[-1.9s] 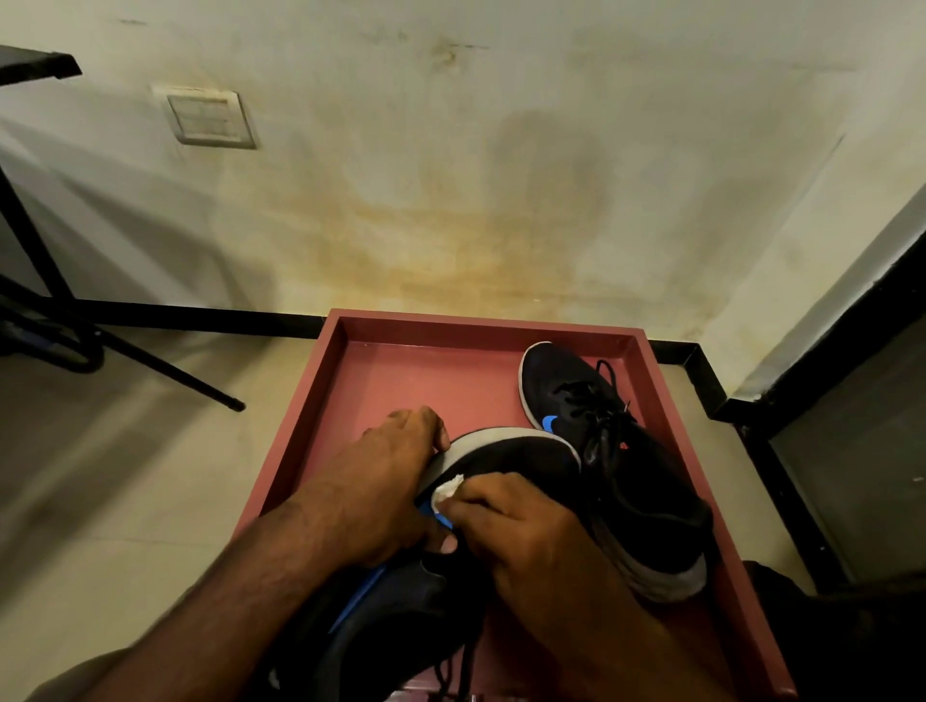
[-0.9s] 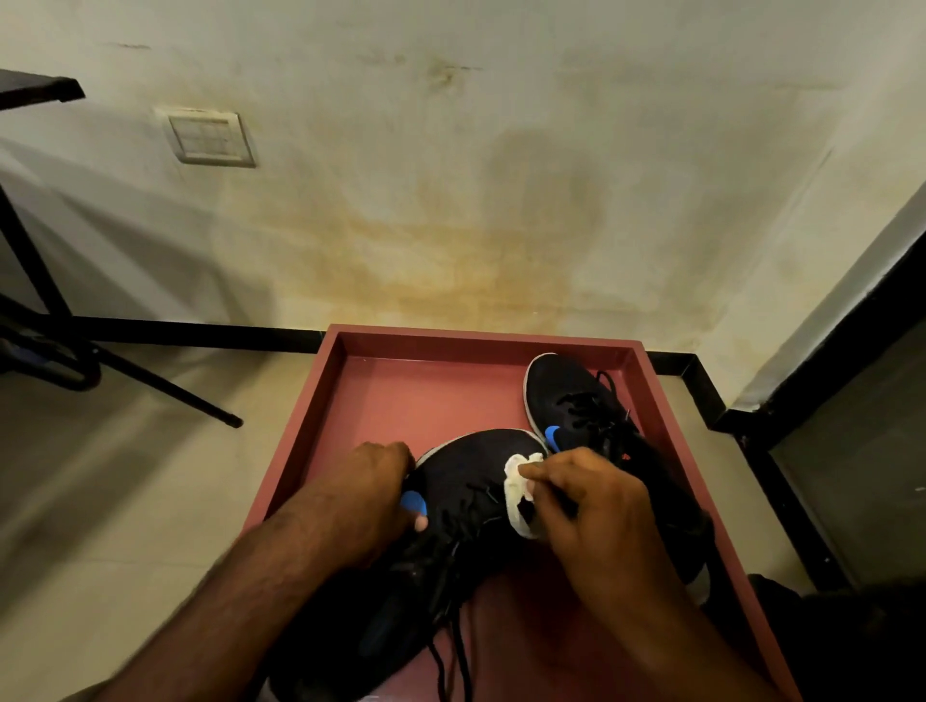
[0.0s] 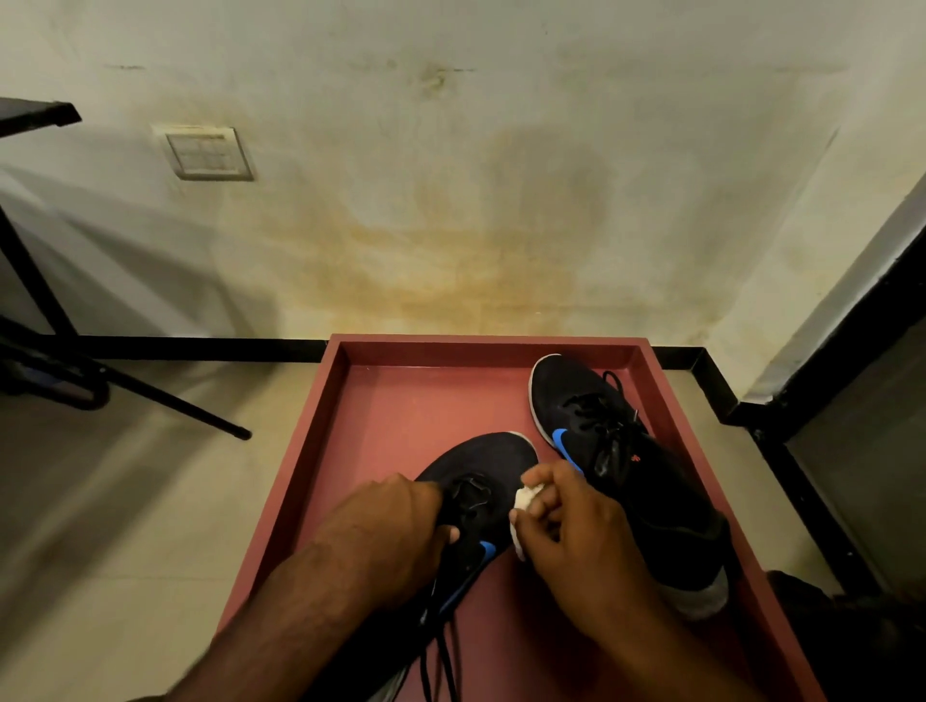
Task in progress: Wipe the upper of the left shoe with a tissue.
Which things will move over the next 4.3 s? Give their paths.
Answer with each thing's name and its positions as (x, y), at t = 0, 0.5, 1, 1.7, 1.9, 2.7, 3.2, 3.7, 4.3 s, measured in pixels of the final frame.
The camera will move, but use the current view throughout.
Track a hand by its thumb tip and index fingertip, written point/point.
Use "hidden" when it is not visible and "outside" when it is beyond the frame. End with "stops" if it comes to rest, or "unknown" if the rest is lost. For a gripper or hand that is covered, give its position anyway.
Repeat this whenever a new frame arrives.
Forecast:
black sneaker with blue swoosh: (427, 567) (432, 555) (433, 555) (429, 562) (429, 565) (431, 585) (440, 578) stops
crumpled white tissue: (524, 510) (455, 597) (454, 590) (479, 574) (514, 515) (456, 582) (486, 560) (475, 555) (466, 589)
left hand: (457, 527)/(441, 518) (452, 517)/(437, 515) (448, 510)/(435, 511) (470, 535)/(465, 460) (459, 503)/(451, 477) (450, 497)/(441, 490) (451, 486)/(432, 494) (445, 487)/(432, 498) (446, 493)/(436, 498)
right hand: (514, 512)/(521, 488) (459, 593)/(454, 583) (453, 578)/(459, 588) (471, 561)/(469, 559) (512, 508)/(509, 505) (469, 596)/(461, 593) (491, 560)/(483, 558) (468, 564)/(467, 537) (475, 601)/(486, 604)

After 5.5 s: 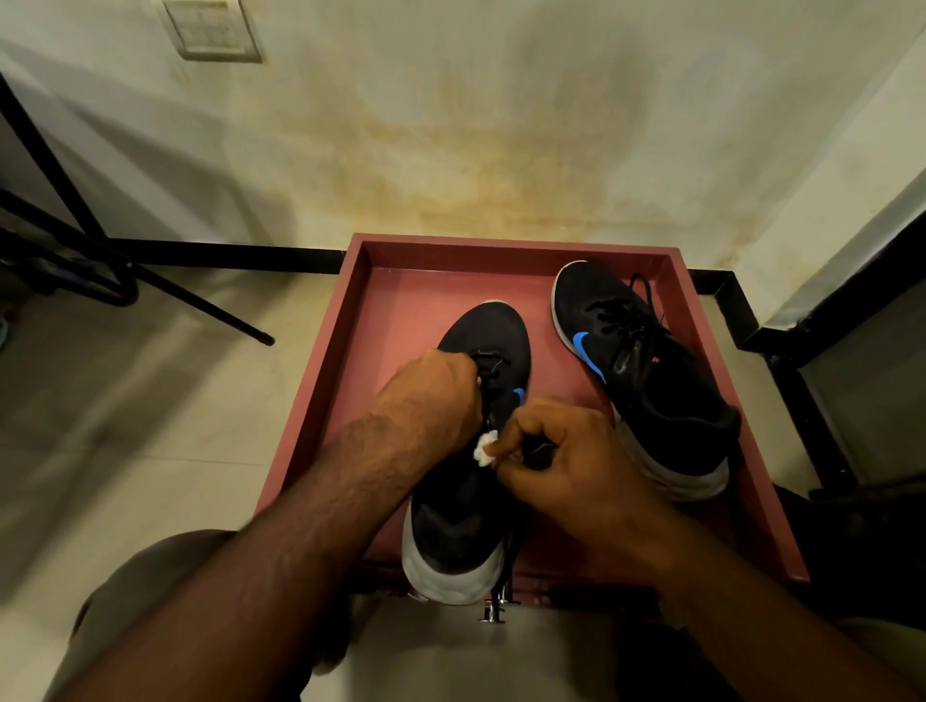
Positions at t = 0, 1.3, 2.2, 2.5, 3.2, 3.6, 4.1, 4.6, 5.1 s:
black sneaker with blue swoosh: (463, 457) (466, 449) (475, 426) (476, 426) (488, 417) (486, 414) (489, 416) (486, 411) (495, 424)
crumpled white tissue: (486, 449) (531, 403) (494, 455) (522, 424) (475, 498) (466, 486) (470, 516) (471, 489) (540, 360)
left hand: (473, 377)/(460, 391) (475, 393)/(486, 359) (507, 384)/(509, 342) (491, 499)/(520, 457) (486, 473)/(496, 473) (486, 466)/(494, 468) (486, 469)/(494, 474) (490, 466)/(499, 464) (534, 355)/(540, 329)
right hand: (496, 458)/(500, 456) (543, 403)/(541, 396) (518, 455)/(523, 460) (549, 422)/(550, 428) (485, 506)/(500, 510) (483, 506)/(487, 496) (492, 532)/(497, 524) (485, 499)/(495, 502) (592, 374)/(578, 347)

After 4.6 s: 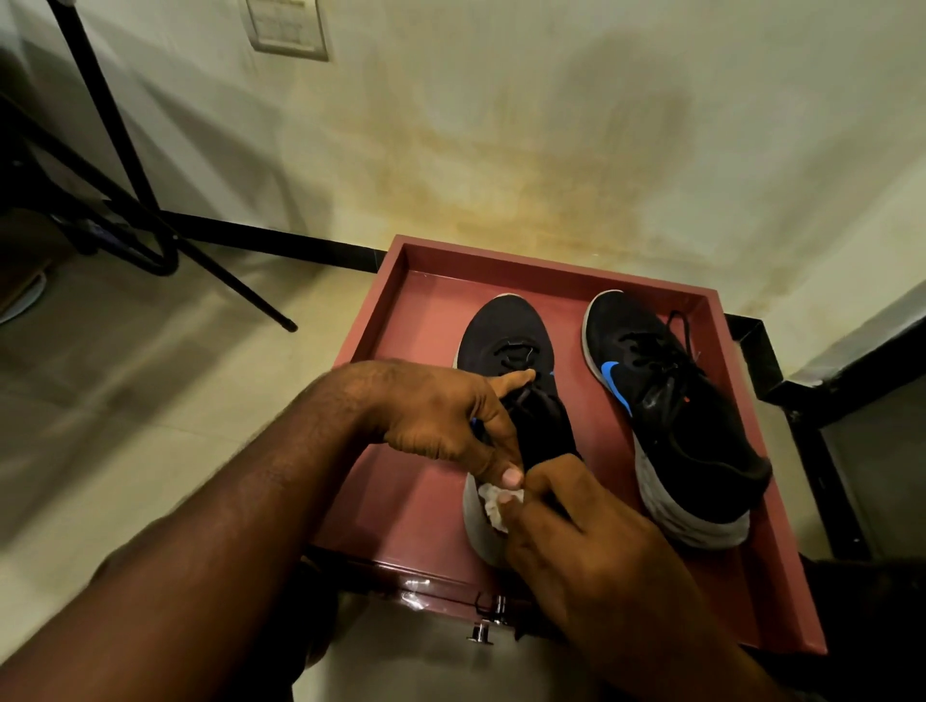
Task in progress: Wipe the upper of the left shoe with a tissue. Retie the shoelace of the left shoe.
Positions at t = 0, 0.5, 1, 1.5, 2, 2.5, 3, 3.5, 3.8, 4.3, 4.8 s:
crumpled white tissue: (498, 504) (601, 390) (481, 338) (483, 383) (480, 429) (416, 457) (349, 486) (338, 507) (377, 472) stops
left hand: (513, 482)/(520, 482) (573, 378)/(580, 353) (469, 327)/(486, 310) (471, 382)/(467, 379) (464, 419)/(467, 417) (478, 410)/(487, 412) (354, 455)/(350, 446) (354, 475)/(350, 462) (510, 399)/(514, 376) (543, 348)/(534, 353) (528, 348)/(543, 332)
right hand: (505, 516)/(514, 520) (632, 404)/(618, 375) (496, 546)/(487, 465) (498, 524)/(480, 466) (487, 537)/(471, 485) (480, 530)/(464, 476) (490, 502)/(476, 449) (494, 510)/(485, 457) (580, 405)/(570, 394) (571, 415)/(558, 389) (621, 375)/(598, 359)

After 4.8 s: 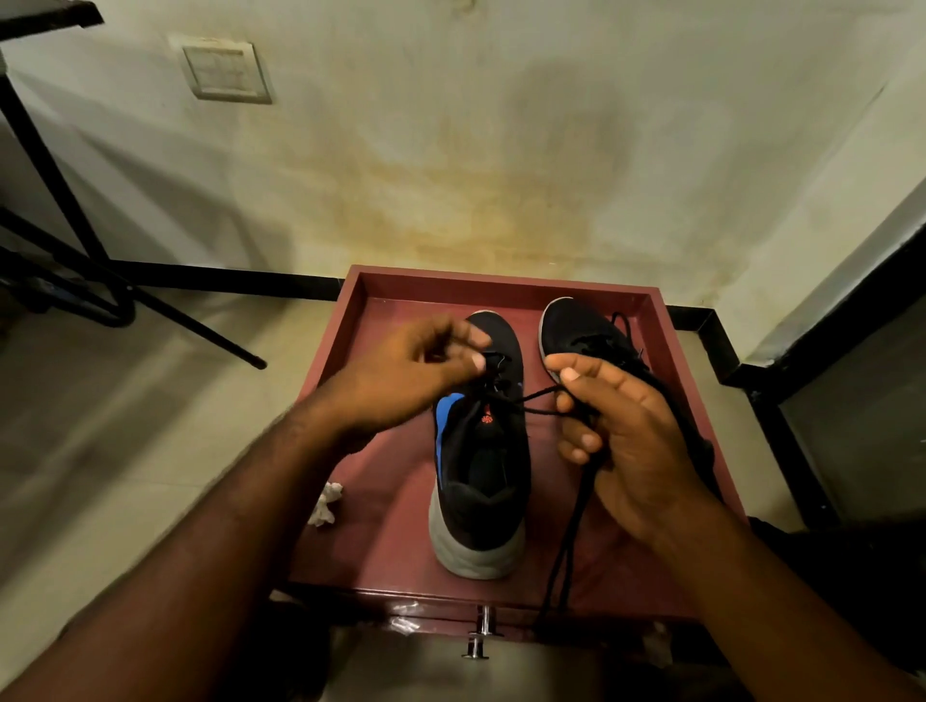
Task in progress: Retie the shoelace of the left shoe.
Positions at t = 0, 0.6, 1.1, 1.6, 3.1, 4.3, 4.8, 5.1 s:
black sneaker with blue swoosh: (480, 446) (479, 447) (479, 447) (480, 452) (482, 473) stops
left hand: (479, 363)/(492, 347) (412, 254)/(439, 284) (380, 293)/(394, 293) (452, 297)/(469, 297) (518, 360)/(524, 382) (516, 420)/(520, 403) (497, 387)/(475, 409) (491, 380)/(474, 428)
right hand: (566, 379)/(544, 366) (588, 376)/(565, 371) (632, 364)/(619, 354) (498, 415)/(492, 391) (514, 389)/(524, 373) (525, 388)/(526, 381) (501, 409)/(537, 387) (519, 391)/(574, 381)

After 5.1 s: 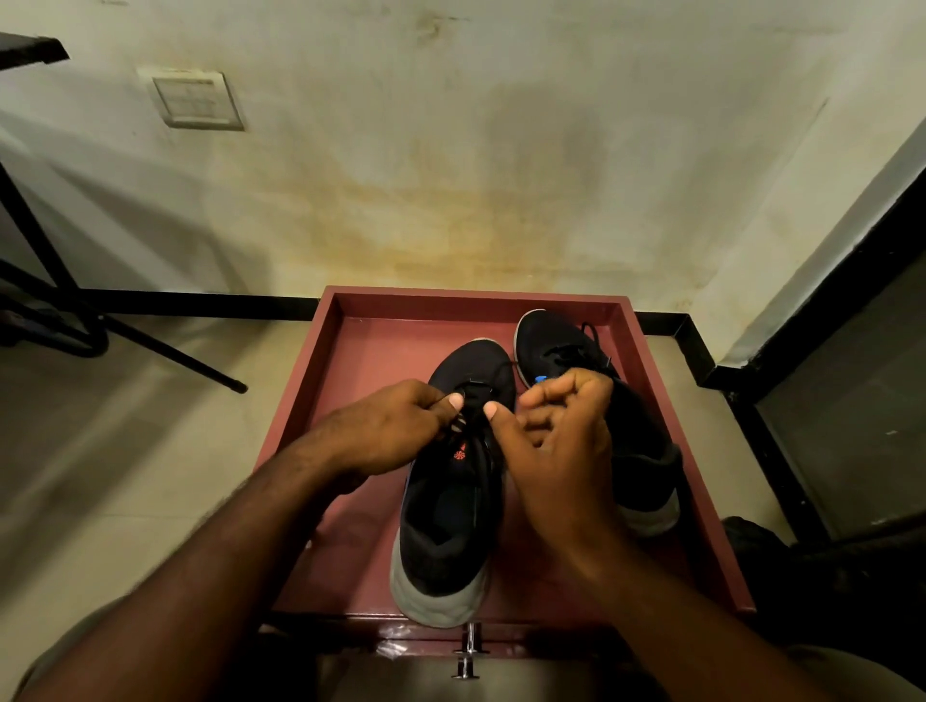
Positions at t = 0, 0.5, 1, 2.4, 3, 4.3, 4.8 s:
left hand: (463, 394)/(448, 443) (475, 396)/(459, 447) (480, 396)/(450, 439) (450, 403)/(440, 409) (436, 329)/(453, 347) (475, 390)/(462, 367) (477, 383)/(481, 414)
right hand: (489, 404)/(542, 392) (469, 426)/(477, 426) (489, 437)/(485, 460) (517, 399)/(510, 399) (566, 352)/(536, 381) (498, 406)/(520, 381) (509, 396)/(507, 385)

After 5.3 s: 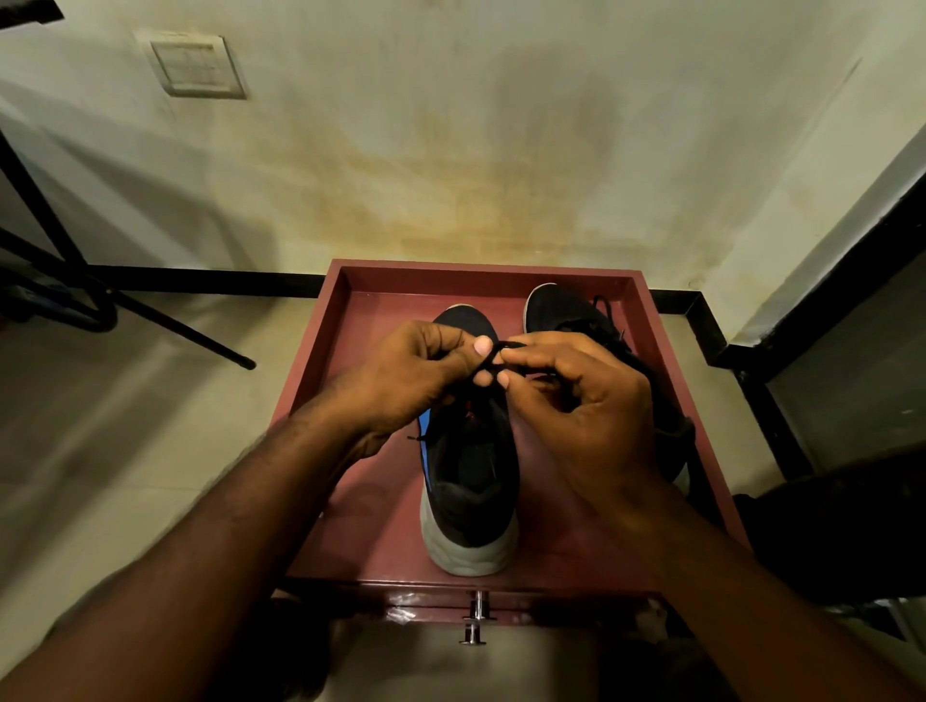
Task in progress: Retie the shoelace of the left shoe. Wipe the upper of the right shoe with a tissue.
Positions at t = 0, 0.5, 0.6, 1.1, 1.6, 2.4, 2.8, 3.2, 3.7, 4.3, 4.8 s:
black sneaker with blue swoosh: (469, 443) (463, 442) (463, 443) (461, 442) (456, 440) (420, 398) (447, 387) (433, 384) stops
black sneaker with blue swoosh: (590, 336) (590, 336) (590, 336) (590, 336) (590, 336) (589, 379) (554, 416) (552, 430) (552, 430) (527, 455) (517, 478)
crumpled white tissue: (307, 499) (307, 499) (307, 499) (307, 499) (307, 499) (307, 499) (307, 499) (284, 499) (536, 309) (610, 356) (553, 406)
left hand: (488, 342)/(491, 380) (422, 361)/(404, 350) (411, 371)/(395, 349) (391, 398)/(373, 358) (381, 394)/(356, 360) (400, 367)/(376, 346) (430, 366)/(401, 353) (304, 479)/(285, 486) (474, 315)/(463, 304) (581, 501)/(489, 490) (579, 490)/(549, 410)
right hand: (509, 372)/(514, 350) (562, 368)/(570, 387) (572, 369)/(584, 390) (578, 381)/(593, 391) (573, 387)/(577, 378) (562, 437)/(613, 419) (514, 455)/(540, 450) (543, 386)/(555, 416) (529, 383)/(538, 328) (627, 341)/(613, 340) (562, 399)/(540, 387)

